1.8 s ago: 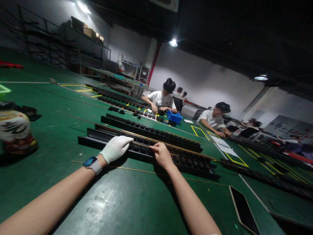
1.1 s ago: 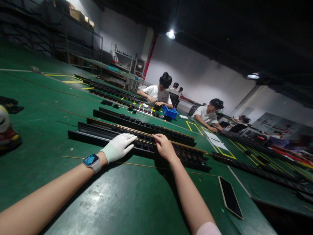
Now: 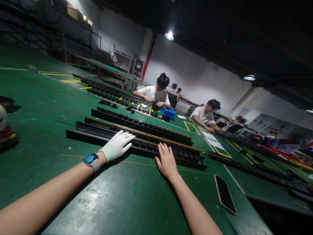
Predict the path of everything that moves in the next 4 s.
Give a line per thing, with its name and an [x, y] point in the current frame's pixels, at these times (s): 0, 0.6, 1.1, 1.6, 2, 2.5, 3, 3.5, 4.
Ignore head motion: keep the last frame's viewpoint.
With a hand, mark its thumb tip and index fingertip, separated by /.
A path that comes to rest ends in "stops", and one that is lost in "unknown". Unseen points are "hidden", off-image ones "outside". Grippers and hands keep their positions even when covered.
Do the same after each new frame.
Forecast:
right hand: [158, 156]/[158, 144] [158, 129]/[156, 130] [151, 137]/[154, 139] [157, 141]/[155, 141] [157, 141]/[155, 141] [169, 126]/[167, 126] [194, 155]/[190, 151] [198, 160]/[192, 155] [194, 157]/[189, 154]

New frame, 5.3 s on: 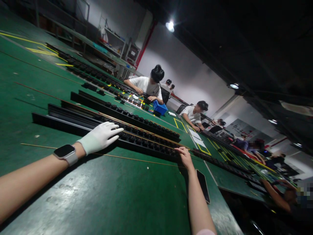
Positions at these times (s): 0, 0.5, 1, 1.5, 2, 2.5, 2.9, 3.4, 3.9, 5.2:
left hand: [118, 137]/[124, 130] [118, 137]/[124, 130] [133, 144]/[139, 134] [163, 157]/[165, 146] stops
right hand: [179, 152]/[175, 150] [180, 153]/[175, 150] [180, 154]/[175, 150] [181, 154]/[175, 149] [192, 163]/[193, 149] [184, 163]/[181, 148] [181, 161]/[177, 147] [177, 160]/[172, 145] [172, 159]/[167, 143] [171, 152]/[170, 144]

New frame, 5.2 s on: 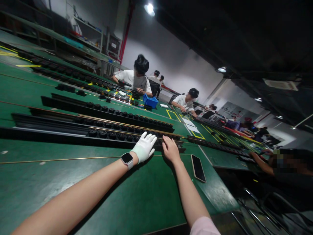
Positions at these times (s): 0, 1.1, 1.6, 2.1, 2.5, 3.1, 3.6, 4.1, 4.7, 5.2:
left hand: [154, 149]/[157, 139] [154, 149]/[157, 139] [154, 149]/[157, 139] [154, 149]/[157, 139] [154, 149]/[157, 139] [154, 149]/[157, 139] [154, 149]/[157, 138] [136, 141]/[139, 130] [121, 141]/[123, 131] [121, 141]/[123, 131]
right hand: [164, 143]/[162, 136] [181, 150]/[177, 138] [180, 150]/[175, 138] [176, 150]/[170, 137] [171, 149]/[165, 137] [162, 145]/[158, 136] [158, 145]/[156, 136] [158, 145]/[157, 136] [140, 144]/[142, 132] [133, 143]/[133, 132]

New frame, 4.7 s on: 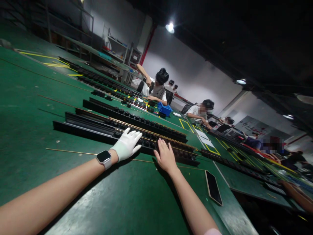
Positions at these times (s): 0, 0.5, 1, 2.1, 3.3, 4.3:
left hand: [141, 145]/[143, 135] [140, 145]/[142, 136] [140, 144]/[142, 134] [136, 141]/[133, 128] [137, 143]/[132, 131] [136, 143]/[132, 131]
right hand: [157, 150]/[159, 139] [151, 148]/[152, 138] [145, 145]/[144, 137] [146, 145]/[144, 137] [145, 148]/[145, 136] [155, 149]/[155, 138]

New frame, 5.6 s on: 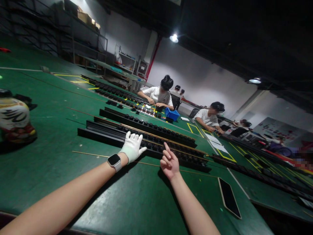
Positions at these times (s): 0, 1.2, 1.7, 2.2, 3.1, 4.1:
right hand: [168, 151]/[167, 142] [166, 151]/[167, 142] [165, 152]/[168, 142] [165, 153]/[168, 143] [168, 152]/[173, 144] [164, 151]/[168, 143]

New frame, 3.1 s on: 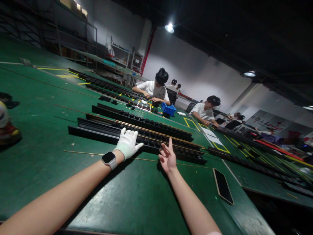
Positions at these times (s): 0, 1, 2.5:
right hand: [164, 146]/[170, 138] [160, 146]/[164, 138] [158, 145]/[161, 137]

